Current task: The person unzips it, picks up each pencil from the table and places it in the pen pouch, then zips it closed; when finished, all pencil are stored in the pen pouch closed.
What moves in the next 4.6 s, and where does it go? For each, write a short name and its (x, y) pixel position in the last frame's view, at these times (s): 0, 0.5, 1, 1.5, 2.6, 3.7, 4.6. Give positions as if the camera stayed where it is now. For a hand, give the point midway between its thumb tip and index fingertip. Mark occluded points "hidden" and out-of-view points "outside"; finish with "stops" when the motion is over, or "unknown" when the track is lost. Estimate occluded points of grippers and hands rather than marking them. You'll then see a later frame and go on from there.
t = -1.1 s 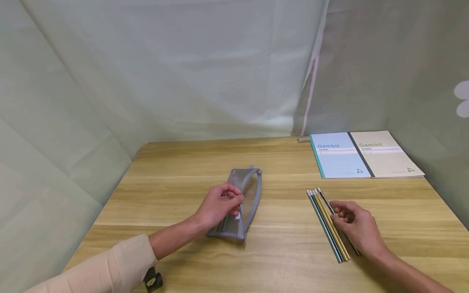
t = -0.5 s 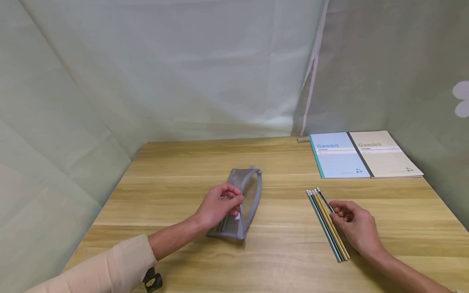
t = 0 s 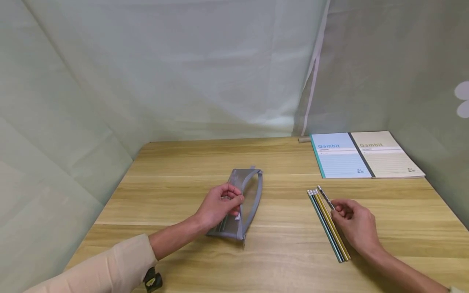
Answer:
black pencil: (339, 217) (339, 215) (342, 209) (341, 196) (306, 186) (260, 200) (254, 200)
right hand: (326, 209) (327, 209) (330, 199) (327, 184) (293, 176) (254, 191) (247, 194)

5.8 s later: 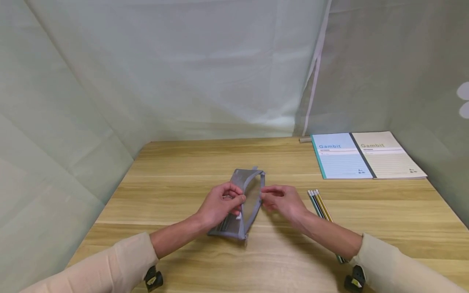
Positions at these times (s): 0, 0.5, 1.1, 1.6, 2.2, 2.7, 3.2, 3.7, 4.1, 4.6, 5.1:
yellow pencil: (330, 217) (330, 217) (330, 217) (330, 217) (330, 217) (332, 216) (328, 210) (334, 207) (328, 197) (299, 197) (265, 200)
right hand: (254, 194) (285, 192) (316, 199) (320, 206) (321, 210) (320, 208) (322, 207) (323, 199) (318, 187) (291, 187) (263, 191)

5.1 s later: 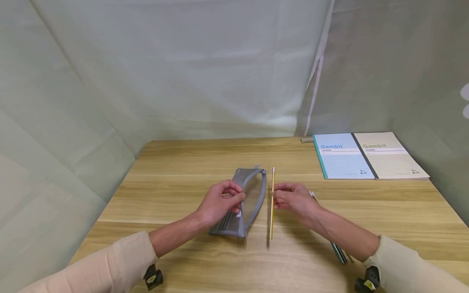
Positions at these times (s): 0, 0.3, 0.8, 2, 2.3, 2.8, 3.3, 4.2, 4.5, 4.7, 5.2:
yellow pencil: (272, 202) (263, 197) (260, 194) (248, 204) hidden hidden hidden hidden hidden hidden hidden
right hand: (265, 191) (258, 187) (255, 184) (244, 195) (248, 196) (275, 195) (305, 201) (321, 216) stops

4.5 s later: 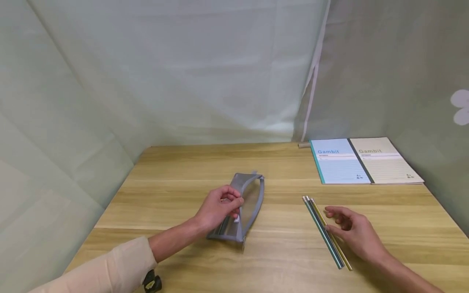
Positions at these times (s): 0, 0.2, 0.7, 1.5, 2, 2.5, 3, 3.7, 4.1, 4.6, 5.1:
yellow pencil: (331, 233) (331, 233) (331, 233) (334, 224) (334, 222) (332, 216) (322, 208) (292, 201) (274, 197) (260, 198) (248, 206)
right hand: (318, 220) (318, 220) (319, 220) (320, 219) (322, 217) (321, 210) (311, 201) (284, 193) (269, 190) (256, 191) (243, 200)

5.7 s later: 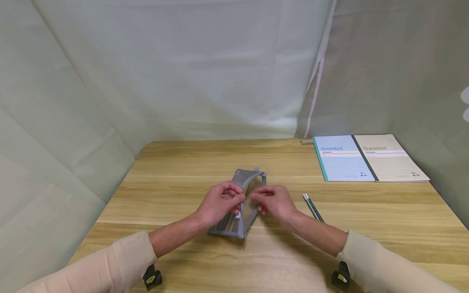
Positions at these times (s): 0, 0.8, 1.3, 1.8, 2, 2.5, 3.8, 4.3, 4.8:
black pencil: (318, 214) (318, 214) (318, 214) (318, 214) (318, 214) (326, 224) (330, 215) (317, 205) (289, 192)
left hand: (235, 197) (232, 194) (228, 189) (227, 188) (228, 189) (228, 189) stops
right hand: (244, 196) (288, 195) (313, 206) (312, 212) (312, 213) (311, 213) (313, 204) (306, 191) (284, 181)

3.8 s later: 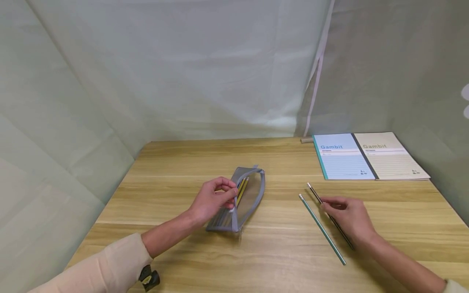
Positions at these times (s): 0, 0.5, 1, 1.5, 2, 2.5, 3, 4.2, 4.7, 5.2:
black pencil: (331, 216) (318, 205) (289, 191) (267, 184) (255, 192) (247, 198) (239, 199) hidden hidden hidden
right hand: (314, 204) (307, 190) (284, 181) (266, 178) (254, 186) (245, 194) (242, 193) (294, 195) (306, 208) (307, 217)

